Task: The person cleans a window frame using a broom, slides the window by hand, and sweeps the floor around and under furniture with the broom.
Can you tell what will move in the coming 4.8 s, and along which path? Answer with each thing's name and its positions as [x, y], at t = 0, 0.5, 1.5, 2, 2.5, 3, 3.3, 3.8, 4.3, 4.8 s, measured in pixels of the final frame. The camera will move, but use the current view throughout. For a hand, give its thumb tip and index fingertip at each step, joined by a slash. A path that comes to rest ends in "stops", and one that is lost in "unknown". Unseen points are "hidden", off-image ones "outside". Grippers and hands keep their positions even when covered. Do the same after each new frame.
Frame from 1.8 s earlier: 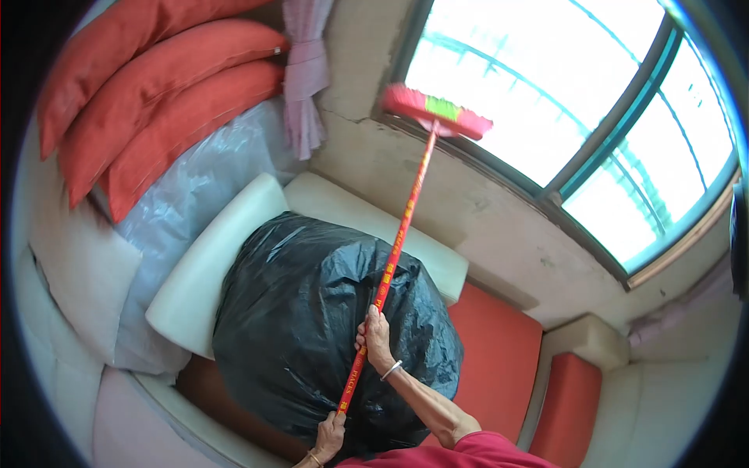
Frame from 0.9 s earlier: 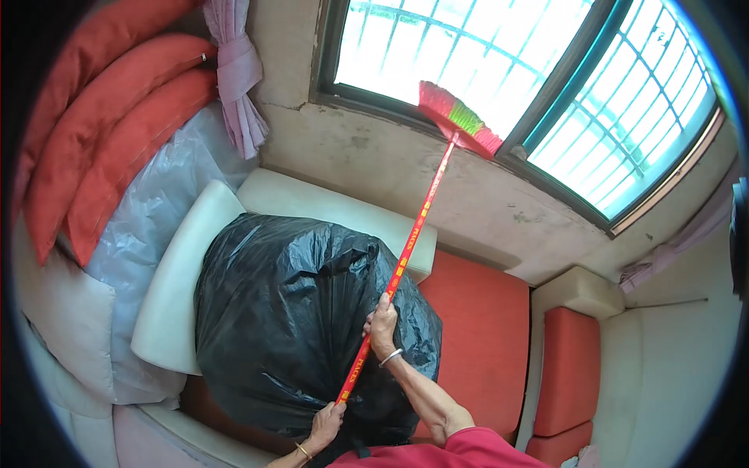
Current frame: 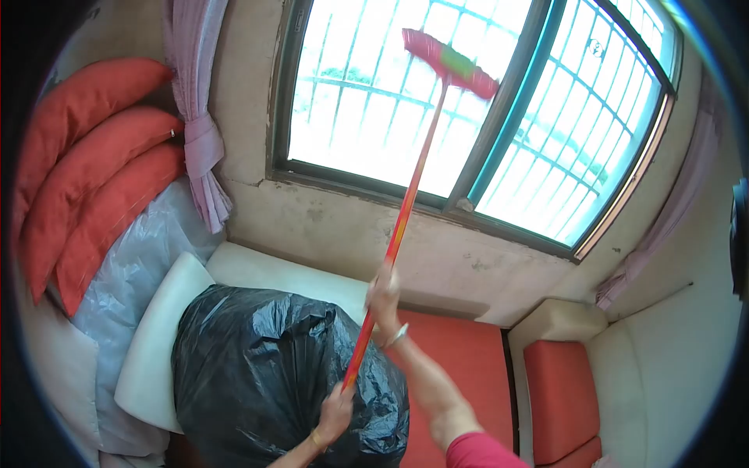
red broom with pink and green bristles: [405, 213] [359, 265] [337, 45] [291, 160] [285, 328] [385, 265] [354, 336] [399, 352] [337, 348] [182, 353]
left hand: [350, 393]/[353, 393] [326, 449]/[326, 448] [302, 180]/[306, 207] [283, 336]/[293, 356] outside [344, 415]/[343, 415] outside outside outside outside
right hand: [389, 264]/[377, 277] [343, 338]/[335, 352] [329, 76]/[345, 65] [277, 248]/[285, 224] [272, 409]/[277, 407] [362, 318]/[360, 328] [329, 399]/[330, 405] [373, 399]/[368, 408] [320, 367]/[323, 383] [182, 383]/[193, 395]

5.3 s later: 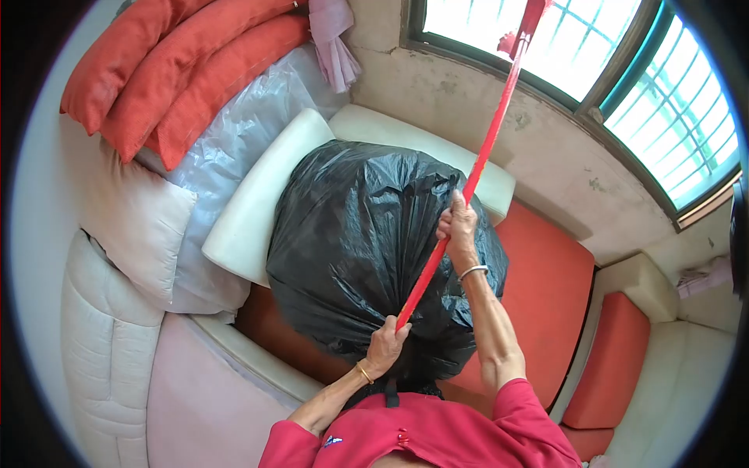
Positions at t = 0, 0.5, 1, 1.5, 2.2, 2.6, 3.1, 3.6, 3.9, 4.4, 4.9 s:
red broom with pink and green bristles: [480, 167] [500, 189] [371, 169] [358, 166] [583, 264] [614, 389] [538, 467] outside outside outside hidden
left hand: [409, 327]/[396, 327] [399, 343]/[390, 339] [337, 325]/[328, 333] [334, 336]/[325, 344] [450, 380]/[448, 369] [456, 409]/[457, 402] [480, 389]/[477, 384] [507, 398]/[502, 398] [526, 420]/[520, 418] [539, 404]/[532, 404] [579, 403]/[573, 403]
right hand: [459, 191]/[454, 210] [475, 215]/[470, 232] [354, 181]/[357, 197] [343, 186]/[346, 205] [556, 299]/[545, 305] [574, 430]/[571, 436] outside outside outside outside [593, 452]/[589, 453]

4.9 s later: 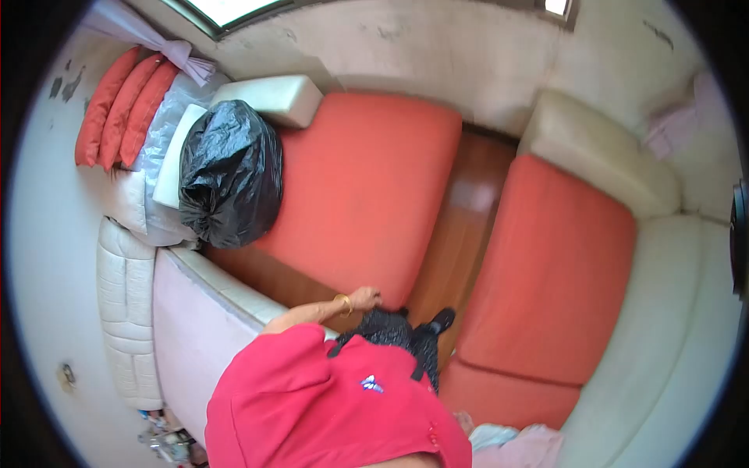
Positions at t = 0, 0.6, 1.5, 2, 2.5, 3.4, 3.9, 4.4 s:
left hand: [381, 302]/[377, 301] [376, 279]/[374, 282] [412, 160]/[413, 166] [383, 32]/[386, 38] outside outside/[373, 0] outside outside
right hand: [467, 414]/[465, 412] [567, 176]/[562, 174] outside outside outside outside outside outside

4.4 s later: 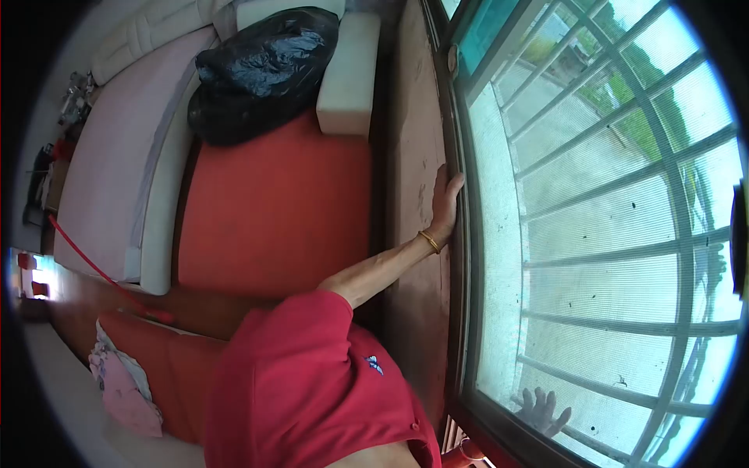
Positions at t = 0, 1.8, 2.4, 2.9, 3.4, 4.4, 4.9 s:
teal-tinted sliding glass window pane: [597, 234] [596, 185] [597, 209] [593, 186] [596, 156] [561, 11] [548, 28]
left hand: [459, 175]/[460, 166] [463, 147]/[445, 137] [464, 147]/[451, 136] [464, 150]/[449, 140] [463, 150]/[457, 142] [462, 154]/[453, 140] [469, 176]/[458, 159]
right hand: [538, 428]/[567, 408] [540, 408]/[563, 375] [517, 361]/[549, 338] [549, 337]/[548, 325] [543, 330]/[543, 328] [537, 178]/[542, 185] [532, 156]/[542, 166]

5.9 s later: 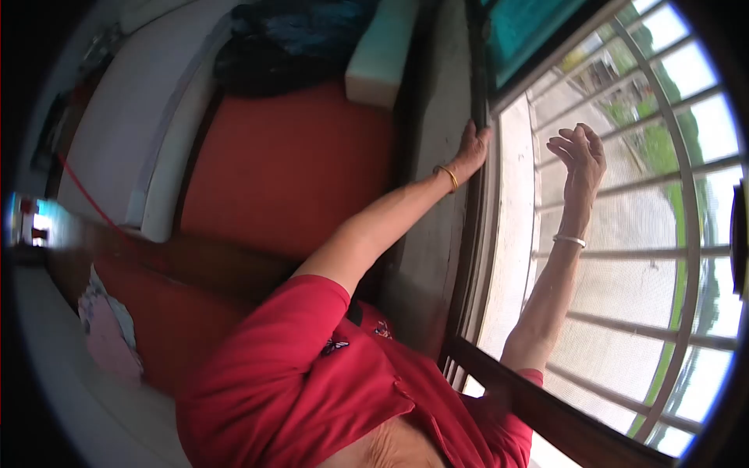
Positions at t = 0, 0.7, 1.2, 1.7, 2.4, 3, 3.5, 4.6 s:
dark-framed sliding mesh window screen: [609, 211] [609, 211] [606, 250] [646, 219] [621, 264] [587, 304] [610, 255] [608, 52]
left hand: [489, 129]/[469, 118] [493, 135]/[474, 125] [496, 238]/[522, 222] [439, 243]/[447, 237] [468, 292]/[459, 282] [462, 276]/[454, 279] [395, 226]/[392, 232] [448, 106]/[438, 88]
right hand: [578, 128]/[574, 128] [553, 384]/[561, 353] [522, 442]/[546, 392] [488, 354]/[514, 363] [466, 421]/[477, 424] [476, 419]/[487, 414] [481, 406]/[481, 401] [521, 185]/[553, 185]

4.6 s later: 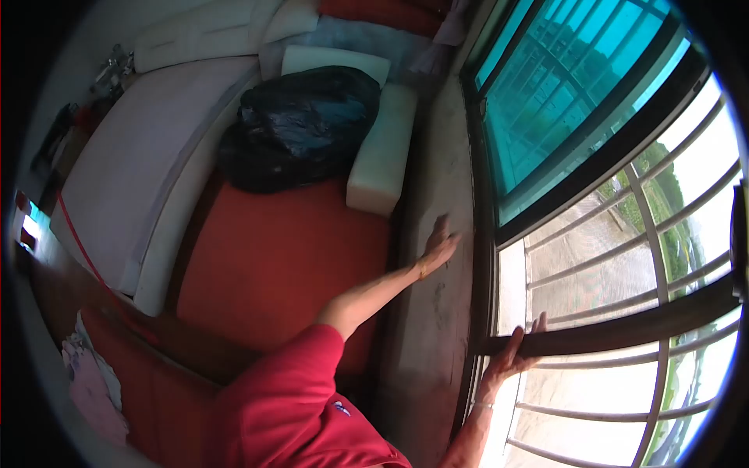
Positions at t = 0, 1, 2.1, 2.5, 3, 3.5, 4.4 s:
teal-tinted sliding glass window pane: [579, 105] [565, 116] [577, 113] [577, 113] [573, 119] [567, 112] [522, 85]
dark-framed sliding mesh window screen: [609, 199] [584, 160] [598, 151] [599, 149] [585, 146] [585, 146] hidden
left hand: [455, 238]/[445, 217] [308, 346]/[307, 344] [285, 362]/[287, 358] [280, 373]/[277, 372] [289, 374]/[287, 373] [285, 371]/[286, 373] [187, 392]/[190, 393]
right hand: [523, 328]/[548, 323] [533, 226]/[523, 235] [526, 254]/[539, 249] [556, 257]/[550, 246] [527, 232]/[529, 225] [533, 228]/[530, 217] [237, 334]/[241, 330]

